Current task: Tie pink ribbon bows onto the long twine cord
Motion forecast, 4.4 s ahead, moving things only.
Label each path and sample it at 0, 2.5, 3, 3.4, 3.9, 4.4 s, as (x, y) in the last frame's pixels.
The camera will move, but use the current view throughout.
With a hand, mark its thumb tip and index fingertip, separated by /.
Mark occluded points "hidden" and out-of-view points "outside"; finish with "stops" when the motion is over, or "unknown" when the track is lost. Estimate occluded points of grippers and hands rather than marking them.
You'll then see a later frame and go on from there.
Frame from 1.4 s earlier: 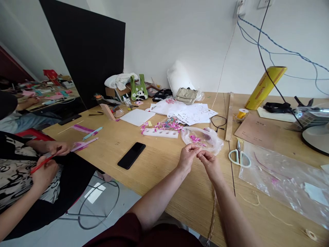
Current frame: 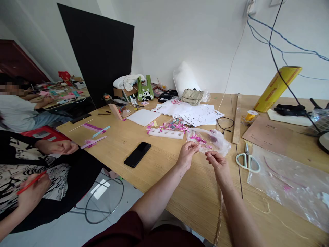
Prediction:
left hand: (200, 146)/(198, 149) (167, 138)/(170, 135) stops
right hand: (208, 154)/(206, 155) (170, 131)/(173, 132) unknown

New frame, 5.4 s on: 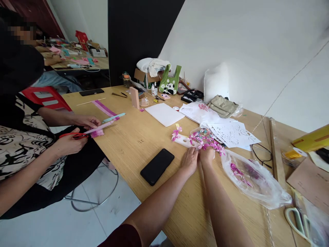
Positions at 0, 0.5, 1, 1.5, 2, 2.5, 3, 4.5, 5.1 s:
left hand: (196, 155)/(200, 153) (195, 155)/(198, 150) (194, 156)/(197, 143) (196, 157)/(201, 143) (202, 156)/(202, 141) (202, 155)/(204, 144) (202, 156)/(207, 145) (200, 154)/(202, 143) (204, 156)/(205, 144)
right hand: (201, 147)/(201, 150) (203, 153)/(203, 151) (204, 149)/(204, 143) (205, 150)/(203, 144) (205, 149)/(200, 143) (209, 143)/(207, 140) (206, 146)/(205, 143) (205, 144)/(205, 144) (207, 147)/(204, 143)

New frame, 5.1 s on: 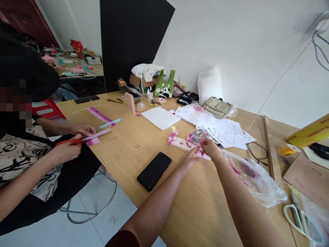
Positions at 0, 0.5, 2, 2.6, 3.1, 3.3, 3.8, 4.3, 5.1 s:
small pink ribbon bow: (200, 150) (199, 149) (196, 148) (194, 149) hidden hidden hidden hidden hidden
left hand: (200, 157)/(201, 145) (199, 154)/(198, 145) (193, 154)/(195, 147) (190, 157)/(193, 148) (191, 157)/(193, 149) (191, 156)/(193, 150) (198, 159)/(195, 165) (257, 200)/(245, 206) (164, 173)/(159, 158)
right hand: (203, 148)/(200, 144) (207, 157)/(205, 158) (197, 159)/(193, 154) (197, 158)/(194, 155) (202, 164)/(196, 156) (212, 179)/(205, 173) (245, 216)/(240, 212) (263, 220)/(254, 209) (250, 218)/(243, 210)

